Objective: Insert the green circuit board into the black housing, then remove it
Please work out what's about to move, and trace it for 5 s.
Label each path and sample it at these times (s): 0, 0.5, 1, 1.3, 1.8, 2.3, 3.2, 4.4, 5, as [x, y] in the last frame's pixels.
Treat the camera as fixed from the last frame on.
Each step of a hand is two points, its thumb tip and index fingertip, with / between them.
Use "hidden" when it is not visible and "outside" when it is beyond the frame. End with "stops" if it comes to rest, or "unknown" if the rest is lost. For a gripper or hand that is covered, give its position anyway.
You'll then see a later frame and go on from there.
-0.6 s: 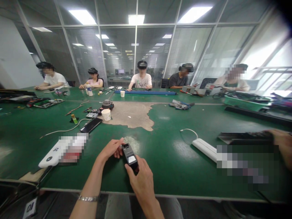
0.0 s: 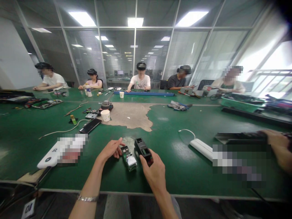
black plastic housing: [143, 150] [143, 152] [132, 152] [130, 156] [130, 158] [140, 147] [142, 151] [130, 158] [132, 152]
right hand: [144, 156]/[147, 150] [144, 158]/[148, 151] [132, 159]/[135, 150] [130, 164]/[133, 154] [130, 166]/[133, 157] [140, 155]/[144, 147] [141, 157]/[145, 151] [130, 167]/[134, 157] [132, 159]/[136, 151]

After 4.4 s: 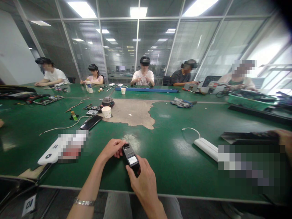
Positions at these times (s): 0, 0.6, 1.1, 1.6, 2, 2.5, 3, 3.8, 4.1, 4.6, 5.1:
black plastic housing: [131, 157] [134, 151] [146, 150] [146, 150] [137, 149] [131, 155] [132, 156] [148, 150] [147, 150] [135, 152] [130, 155]
left hand: [126, 140]/[127, 145] [122, 136]/[126, 142] [123, 136]/[127, 141] [123, 136]/[127, 142] [122, 136]/[127, 142] [123, 137]/[127, 142] [127, 142]/[128, 146] [124, 138]/[128, 143] stops
right hand: [131, 166]/[135, 156] [134, 159]/[137, 150] [147, 155]/[151, 148] [147, 155]/[151, 149] [139, 158]/[143, 150] [132, 163]/[136, 153] [132, 164]/[135, 157] [148, 157]/[152, 151] [147, 156]/[151, 150] [134, 159]/[137, 152] [130, 165]/[135, 155]

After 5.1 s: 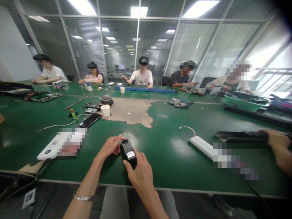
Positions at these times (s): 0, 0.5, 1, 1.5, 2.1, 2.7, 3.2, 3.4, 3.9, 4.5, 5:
black plastic housing: [129, 151] [130, 149] [148, 146] [148, 148] [132, 148] [131, 151] [138, 143] [148, 145] [149, 147] [131, 150] [131, 152]
left hand: [122, 135]/[125, 139] [122, 135]/[125, 139] [123, 136]/[126, 140] [122, 135]/[125, 140] [122, 135]/[125, 139] [125, 141]/[125, 148] [123, 144]/[124, 140] [124, 146]/[125, 140] [124, 146]/[126, 143] [122, 145]/[123, 138] [123, 146]/[126, 141]
right hand: [128, 160]/[133, 151] [130, 156]/[134, 149] [146, 151]/[151, 146] [146, 153]/[150, 149] [132, 155]/[135, 148] [131, 159]/[136, 150] [139, 153]/[142, 145] [148, 151]/[152, 146] [150, 153]/[154, 148] [132, 155]/[136, 148] [132, 160]/[136, 152]

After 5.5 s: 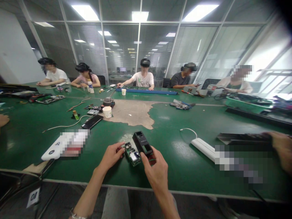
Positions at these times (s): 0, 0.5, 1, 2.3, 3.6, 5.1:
black plastic housing: [143, 145] [149, 149] [146, 147] [132, 152] [142, 147] [134, 148]
right hand: [144, 154]/[148, 147] [150, 155]/[153, 150] [148, 154]/[151, 147] [134, 160]/[137, 151] [143, 154]/[146, 148] [137, 156]/[140, 148]

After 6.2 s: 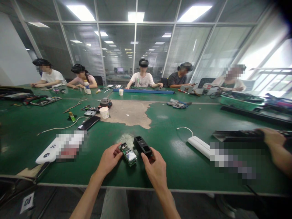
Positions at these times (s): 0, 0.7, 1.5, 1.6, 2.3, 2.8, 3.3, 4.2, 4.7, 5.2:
black plastic housing: [143, 148] [129, 150] [129, 152] [130, 149] [140, 149] [136, 147] [128, 152] [128, 151] [142, 147] [142, 150]
left hand: [122, 152]/[123, 144] [121, 152]/[120, 140] [120, 152]/[119, 139] [120, 152]/[119, 138] [121, 153]/[122, 143] [121, 153]/[122, 143] [121, 153]/[119, 139] [119, 153]/[121, 142] [120, 153]/[121, 142] [121, 152]/[121, 145]
right hand: [145, 153]/[148, 148] [131, 158]/[134, 149] [131, 160]/[134, 151] [132, 158]/[136, 148] [141, 155]/[148, 146] [139, 153]/[141, 147] [130, 158]/[133, 150] [131, 160]/[133, 152] [143, 154]/[147, 147] [142, 156]/[147, 150]

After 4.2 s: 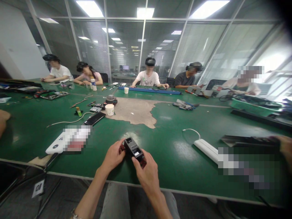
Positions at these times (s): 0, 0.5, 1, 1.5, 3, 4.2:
black plastic housing: [134, 149] [148, 146] [148, 149] [133, 148] [149, 145] [140, 146]
right hand: [136, 158]/[139, 150] [149, 152]/[153, 146] [148, 155]/[152, 149] [135, 155]/[139, 147] [151, 153]/[154, 147] [143, 153]/[145, 146]

